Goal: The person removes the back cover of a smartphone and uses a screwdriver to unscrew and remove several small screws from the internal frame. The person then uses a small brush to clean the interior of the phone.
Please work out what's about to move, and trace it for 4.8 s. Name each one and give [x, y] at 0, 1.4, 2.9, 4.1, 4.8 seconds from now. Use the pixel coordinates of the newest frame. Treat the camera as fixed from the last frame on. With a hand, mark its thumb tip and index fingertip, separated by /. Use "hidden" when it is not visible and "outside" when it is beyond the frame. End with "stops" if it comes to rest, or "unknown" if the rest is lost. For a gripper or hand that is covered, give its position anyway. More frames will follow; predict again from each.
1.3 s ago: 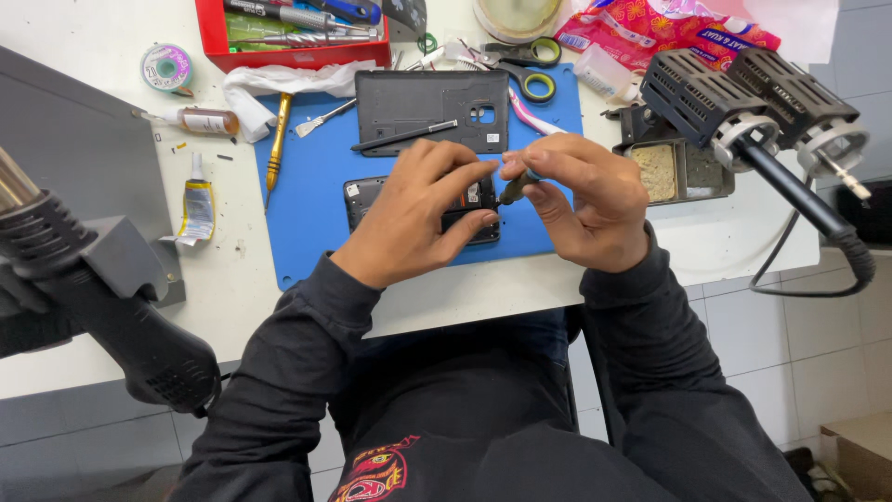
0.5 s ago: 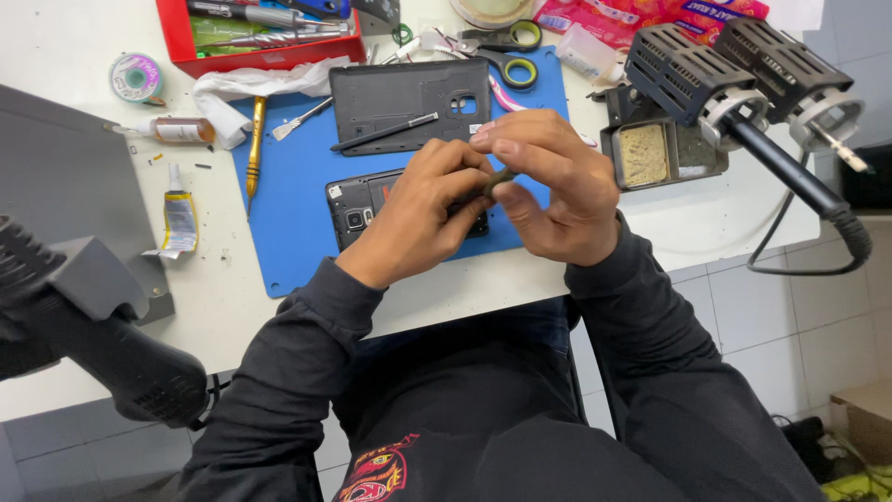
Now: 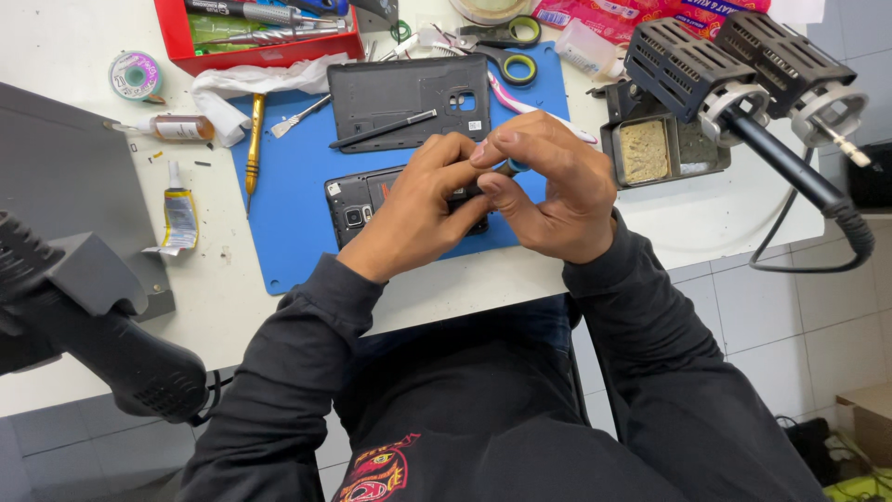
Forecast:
dark green precision screwdriver with blue cap: [502, 170] [503, 162] [508, 130] [509, 154] [480, 218]
left hand: [499, 193]/[487, 195] [417, 165]/[410, 150] [436, 174]/[435, 169] [354, 140]/[369, 125] [360, 146]/[371, 123]
right hand: [484, 178]/[492, 131] [490, 176]/[505, 123] [494, 108]/[527, 32] [505, 136]/[530, 93] [484, 226]/[487, 216]

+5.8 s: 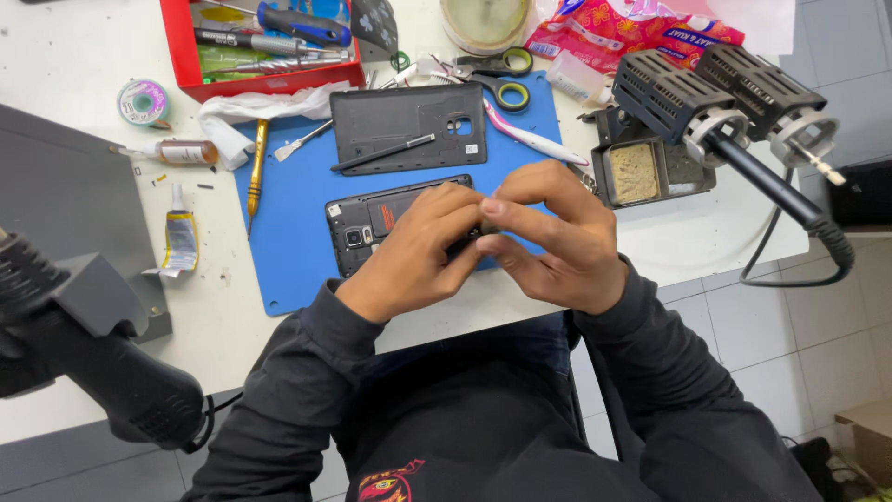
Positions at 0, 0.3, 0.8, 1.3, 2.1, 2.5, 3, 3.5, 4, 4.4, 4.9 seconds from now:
dark green precision screwdriver with blue cap: [489, 227] [484, 228] [485, 223] [491, 224] [499, 225] [512, 211] [526, 192] [511, 157] [514, 192] [513, 204] [499, 235]
left hand: [499, 242]/[490, 235] [485, 238]/[476, 242] [497, 233]/[479, 236] [488, 234]/[471, 239] [494, 236]/[479, 234] [494, 239]/[480, 227] [367, 200]/[366, 189] [426, 225]/[414, 232] [380, 216]/[377, 199] [401, 279]/[357, 200] [392, 277]/[344, 190]
right hand: [486, 238]/[478, 205] [494, 234]/[476, 207] [481, 231]/[477, 202] [475, 238]/[496, 178] [497, 230]/[508, 180] [487, 219]/[547, 147] [504, 207]/[565, 119] [500, 160]/[565, 67] [492, 200]/[544, 126] [490, 219]/[526, 152] [487, 245]/[498, 214]

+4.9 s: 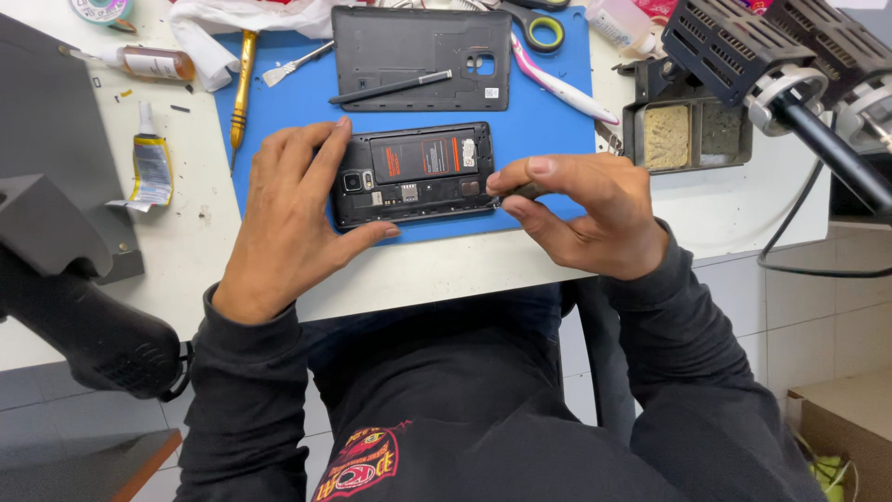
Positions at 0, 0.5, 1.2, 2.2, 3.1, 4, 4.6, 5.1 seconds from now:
dark green precision screwdriver with blue cap: [527, 190] [511, 207] [523, 188] [506, 204] [516, 194] [514, 187] [517, 189] [548, 150]
left hand: [394, 227]/[347, 123] [397, 223]/[350, 115] [391, 223]/[349, 122] [390, 227]/[348, 129] [391, 226]/[347, 128] [407, 228]/[371, 134] [405, 227]/[369, 133] [446, 220]/[426, 149]
right hand: [508, 200]/[534, 163] [507, 208]/[504, 194] [537, 182]/[531, 161] [490, 219]/[490, 181] [493, 205]/[501, 167] [504, 203]/[510, 167] [502, 214]/[514, 163] [527, 166]/[569, 91]

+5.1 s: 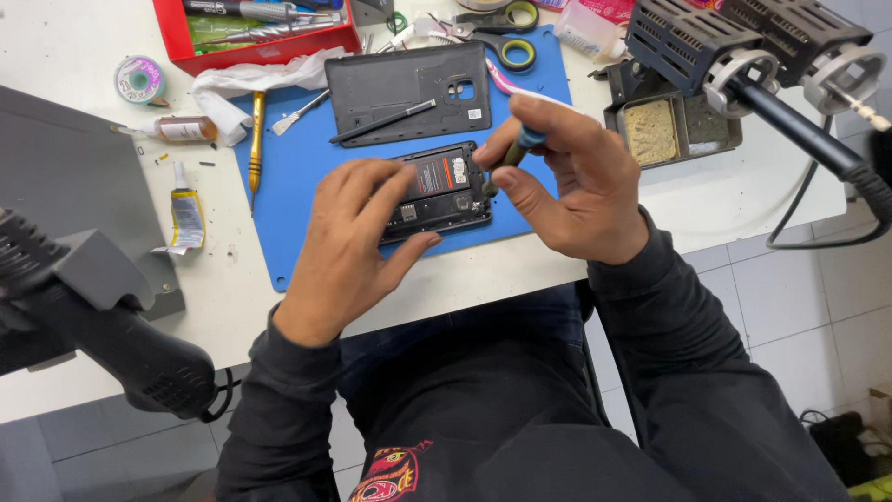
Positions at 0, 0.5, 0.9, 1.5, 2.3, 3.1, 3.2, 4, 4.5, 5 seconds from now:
dark green precision screwdriver with blue cap: [511, 158] [515, 151] [521, 147] [473, 120] [469, 158] [451, 235] [442, 231] [421, 237] [434, 219] [458, 218]
left hand: [440, 234]/[413, 172] [453, 226]/[444, 188] [451, 224]/[442, 188] [436, 204]/[442, 184] [373, 188]/[377, 160] [366, 187]/[367, 147] [365, 185]/[367, 146] [439, 231]/[428, 233] [440, 219]/[439, 222] [465, 221]/[442, 234]
right hand: [499, 174]/[518, 103] [503, 156]/[516, 94] [506, 149]/[527, 90] [454, 134]/[453, 64] [452, 164]/[469, 103] [422, 243]/[435, 219] [433, 244]/[439, 221] [423, 229]/[415, 211] [431, 230]/[428, 199] [437, 226]/[433, 185]

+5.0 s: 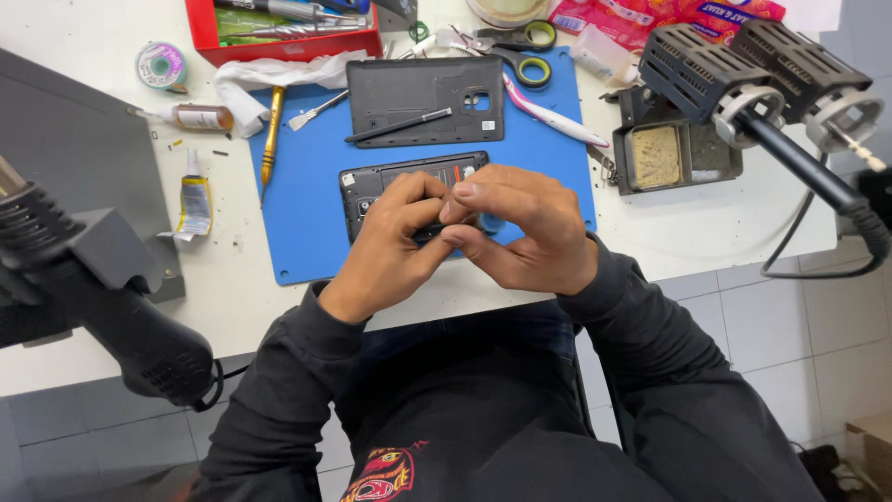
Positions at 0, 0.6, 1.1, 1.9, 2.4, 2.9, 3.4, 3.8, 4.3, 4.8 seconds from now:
dark green precision screwdriver with blue cap: [470, 223] [452, 226] [446, 227] [464, 207] [465, 205] [489, 170] [507, 134] stops
left hand: [471, 228]/[448, 239] [469, 225]/[447, 236] [469, 226]/[446, 233] [345, 180]/[354, 154] [351, 190]/[357, 165] [416, 214]/[408, 204] [431, 213]/[430, 243] [432, 215]/[435, 243] [436, 214]/[436, 242] [447, 205]/[440, 221]
right hand: [447, 230]/[448, 190] [439, 230]/[438, 184] [438, 231]/[439, 178] [459, 220]/[454, 171] [462, 219]/[467, 156] [502, 158]/[519, 104] [509, 111]/[524, 51] [519, 104]/[533, 47] [512, 104]/[518, 55] [513, 105]/[521, 55]

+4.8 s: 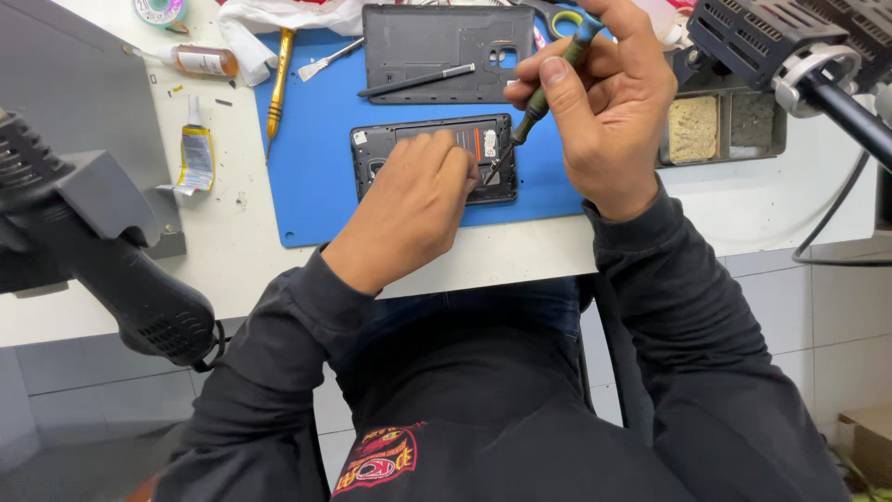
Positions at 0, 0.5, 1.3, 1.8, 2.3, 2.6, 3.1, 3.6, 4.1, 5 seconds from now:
dark green precision screwdriver with blue cap: [544, 98] [525, 100] [459, 139] [431, 201] [433, 205] [438, 209] [438, 200] [453, 205] [443, 196] [441, 192]
left hand: [467, 171]/[459, 187] [466, 161]/[461, 172] [364, 153]/[380, 132] [368, 156]/[379, 130] [352, 149]/[373, 156] [347, 149]/[369, 159] [449, 204]/[450, 189] [455, 197]/[447, 213] [447, 199]/[450, 199] [449, 196]/[442, 206]
right hand: [552, 58]/outside [525, 66]/[540, 7] [451, 134]/[450, 82] [430, 219]/[427, 191] [444, 212]/[432, 189] [454, 205]/[425, 195] [446, 185]/[417, 180] [466, 217]/[433, 205] [432, 235]/[428, 170] [428, 201]/[413, 170]

